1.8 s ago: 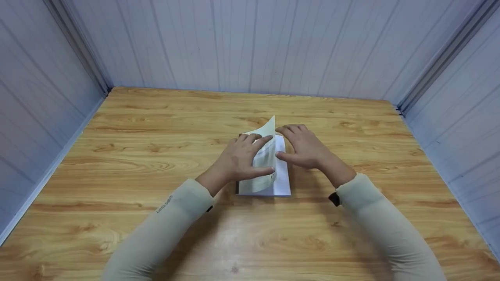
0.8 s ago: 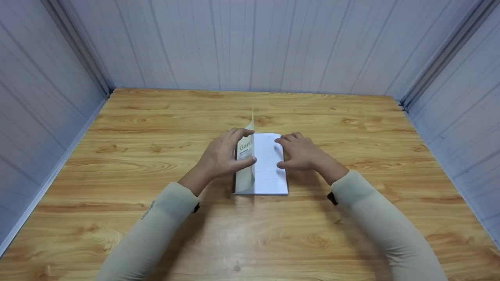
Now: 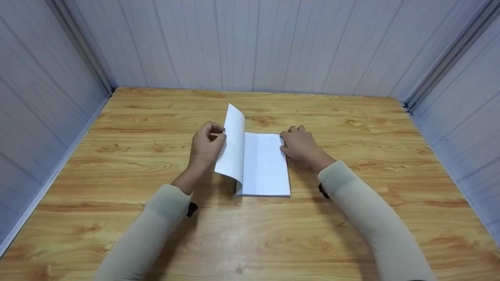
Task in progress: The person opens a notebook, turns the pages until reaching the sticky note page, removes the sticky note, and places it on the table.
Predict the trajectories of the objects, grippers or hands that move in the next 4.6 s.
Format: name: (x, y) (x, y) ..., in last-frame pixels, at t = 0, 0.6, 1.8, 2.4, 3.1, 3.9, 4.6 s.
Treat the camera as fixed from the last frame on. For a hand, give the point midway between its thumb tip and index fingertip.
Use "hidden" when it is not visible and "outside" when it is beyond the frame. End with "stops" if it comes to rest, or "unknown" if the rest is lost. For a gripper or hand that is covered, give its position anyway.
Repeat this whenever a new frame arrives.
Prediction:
right hand: (279, 140) (277, 143) (278, 144) (278, 140) (264, 133) (239, 148) (258, 144)

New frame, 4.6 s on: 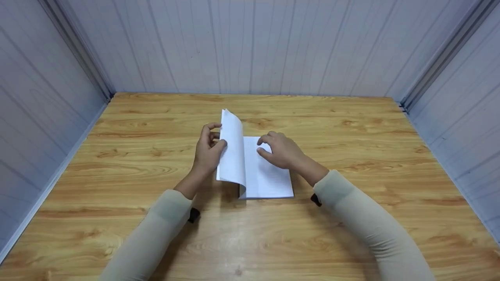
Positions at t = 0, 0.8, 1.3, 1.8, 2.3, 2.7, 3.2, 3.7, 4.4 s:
right hand: (255, 146) (278, 141) (277, 142) (276, 143) (276, 142) (275, 136) (274, 132) (254, 141) (238, 151)

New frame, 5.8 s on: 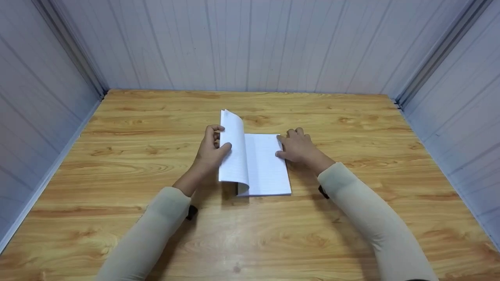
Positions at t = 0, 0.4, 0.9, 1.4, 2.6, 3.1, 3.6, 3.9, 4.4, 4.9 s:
right hand: (274, 143) (274, 143) (273, 143) (270, 143) (259, 137) (245, 147) (241, 149) (255, 144) (269, 144) (274, 141)

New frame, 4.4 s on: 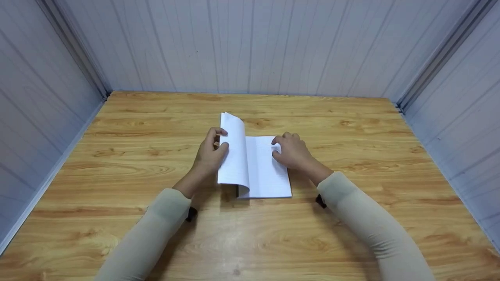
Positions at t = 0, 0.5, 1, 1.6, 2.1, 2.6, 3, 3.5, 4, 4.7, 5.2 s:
right hand: (270, 146) (276, 144) (274, 145) (272, 145) (276, 141) (270, 138) (264, 140) (256, 149) (255, 153) (253, 152) (249, 152)

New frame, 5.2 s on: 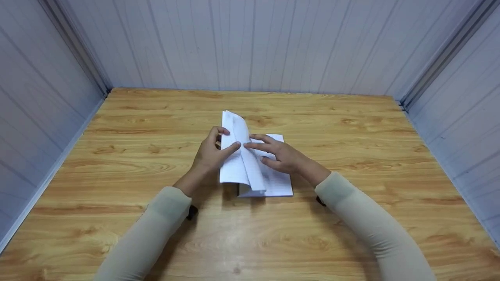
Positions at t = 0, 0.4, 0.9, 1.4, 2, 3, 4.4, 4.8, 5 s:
right hand: (250, 150) (248, 151) (266, 142) (277, 141) (276, 142) (275, 133) (250, 152) (257, 145) (265, 141)

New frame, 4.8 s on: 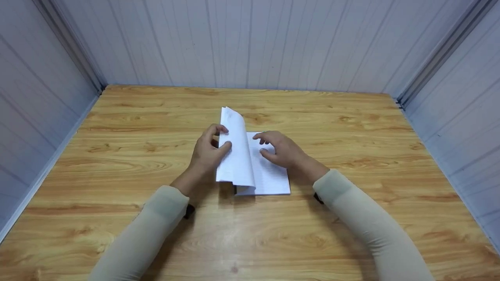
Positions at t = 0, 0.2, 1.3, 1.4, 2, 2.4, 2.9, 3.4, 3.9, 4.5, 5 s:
right hand: (254, 143) (262, 139) (272, 141) (272, 141) (275, 133) (269, 135) (256, 144) (252, 151) (246, 152) (260, 141) (270, 139)

